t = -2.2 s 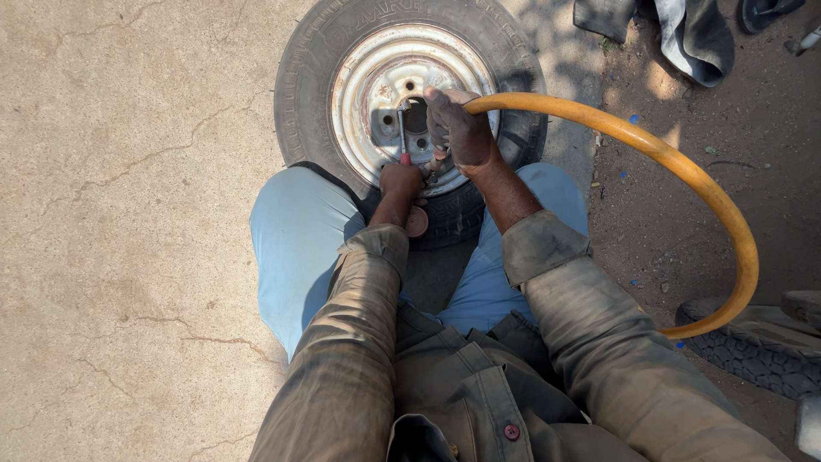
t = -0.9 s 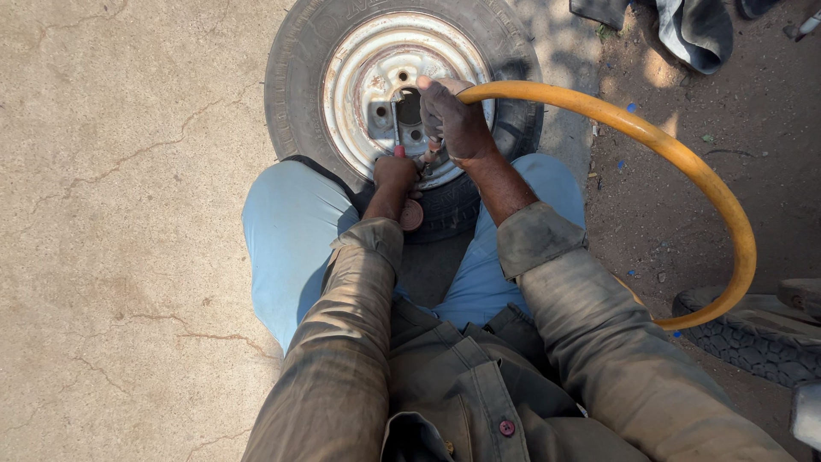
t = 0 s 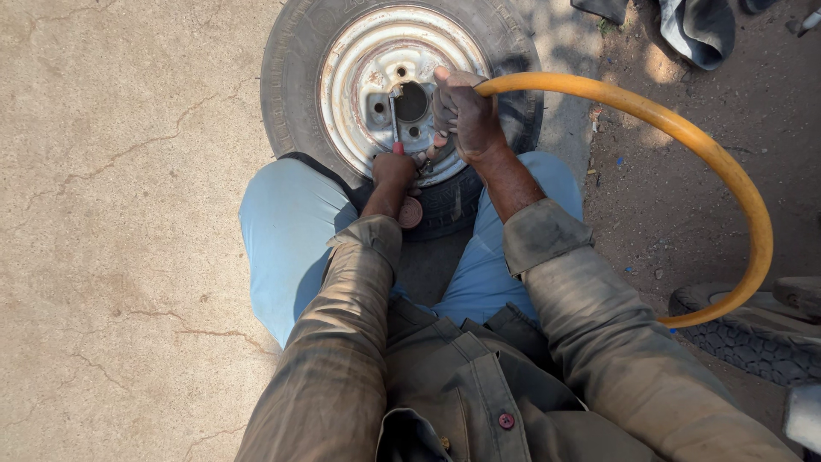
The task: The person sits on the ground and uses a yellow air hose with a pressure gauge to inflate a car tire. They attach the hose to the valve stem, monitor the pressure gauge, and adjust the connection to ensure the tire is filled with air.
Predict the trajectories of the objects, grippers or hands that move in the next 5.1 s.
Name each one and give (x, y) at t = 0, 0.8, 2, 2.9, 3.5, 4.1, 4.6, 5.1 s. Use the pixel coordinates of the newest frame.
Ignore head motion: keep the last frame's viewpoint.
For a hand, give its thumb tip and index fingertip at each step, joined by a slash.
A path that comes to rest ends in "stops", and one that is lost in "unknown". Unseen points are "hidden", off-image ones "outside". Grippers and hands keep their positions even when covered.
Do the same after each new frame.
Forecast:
yellow air hose: (688, 133) (697, 144) (688, 134) (691, 137) (690, 137) (697, 179) (704, 194) (701, 187)
right hand: (448, 79)/(460, 108) (455, 78)/(462, 110) (453, 72)/(466, 107) (451, 75)/(463, 105) (451, 74)/(465, 106) (447, 99)/(457, 124) stops

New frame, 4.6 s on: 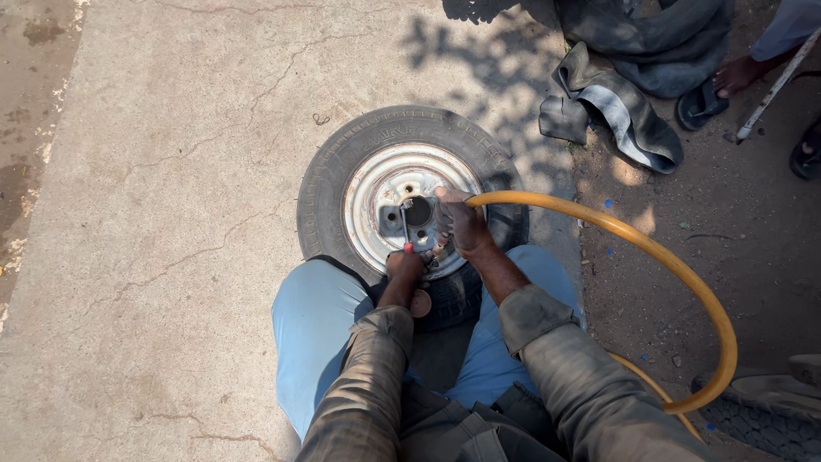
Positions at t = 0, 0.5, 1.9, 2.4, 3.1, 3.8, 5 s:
yellow air hose: (670, 261) (664, 255) (670, 253) (663, 252) (660, 249) stops

